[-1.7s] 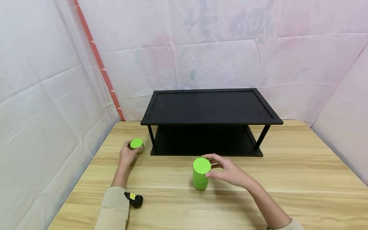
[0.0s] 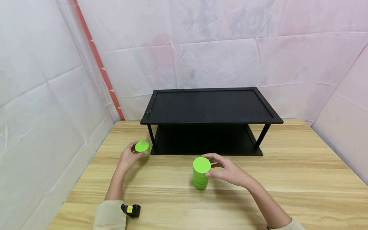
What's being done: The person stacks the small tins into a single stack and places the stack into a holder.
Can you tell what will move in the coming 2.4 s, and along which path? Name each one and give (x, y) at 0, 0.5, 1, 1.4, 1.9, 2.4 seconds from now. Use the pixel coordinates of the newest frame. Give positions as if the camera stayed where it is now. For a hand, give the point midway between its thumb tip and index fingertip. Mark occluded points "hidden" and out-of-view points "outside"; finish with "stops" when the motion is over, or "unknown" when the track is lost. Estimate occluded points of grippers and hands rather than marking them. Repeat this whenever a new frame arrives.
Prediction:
round green tin: (142, 148) (146, 148) (148, 149) (150, 149) (153, 149) hidden
left hand: (144, 148) (148, 149) (151, 149) (153, 149) (156, 149) unknown

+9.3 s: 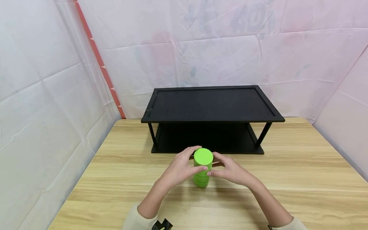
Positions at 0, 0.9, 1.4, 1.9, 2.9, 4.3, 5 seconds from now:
left hand: (209, 158) (208, 162) (207, 162) (206, 166) (205, 180) stops
right hand: (209, 167) (209, 165) (209, 166) (209, 170) (208, 179) stops

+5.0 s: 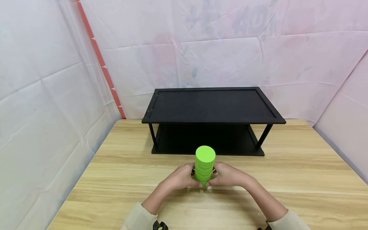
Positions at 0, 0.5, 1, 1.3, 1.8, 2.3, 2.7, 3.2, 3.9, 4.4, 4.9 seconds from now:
round green tin: (205, 157) (205, 155) (205, 152) (206, 152) (206, 149) (205, 145) (206, 143) (205, 139) (205, 136) (206, 134) (206, 130)
round green tin: (204, 172) (204, 169) (204, 168) (205, 167) (205, 165) (204, 162) (205, 159) (205, 156) (205, 153) (205, 151) (205, 148)
round green tin: (203, 178) (204, 176) (204, 175) (204, 174) (204, 172) (203, 169) (204, 167) (204, 164) (204, 162) (205, 159) (205, 156)
round green tin: (204, 183) (204, 182) (204, 180) (204, 180) (205, 177) (204, 175) (205, 173) (205, 170) (205, 168) (205, 166) (205, 163)
left hand: (206, 180) (207, 179) (206, 178) (207, 177) (207, 174) (207, 172) (207, 169) (208, 166) (208, 164) (208, 162) (208, 159)
right hand: (208, 181) (209, 177) (208, 175) (208, 175) (209, 173) (208, 170) (208, 168) (208, 165) (209, 162) (209, 160) (209, 157)

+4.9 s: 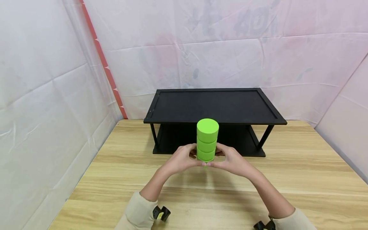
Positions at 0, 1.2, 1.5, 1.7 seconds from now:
round green tin: (208, 130) (209, 122) (210, 120) hidden
round green tin: (206, 148) (208, 139) (209, 137) hidden
round green tin: (206, 156) (207, 149) (208, 147) hidden
round green tin: (206, 163) (206, 156) (207, 154) hidden
left hand: (209, 159) (210, 152) (210, 149) unknown
right hand: (210, 157) (213, 151) (213, 149) unknown

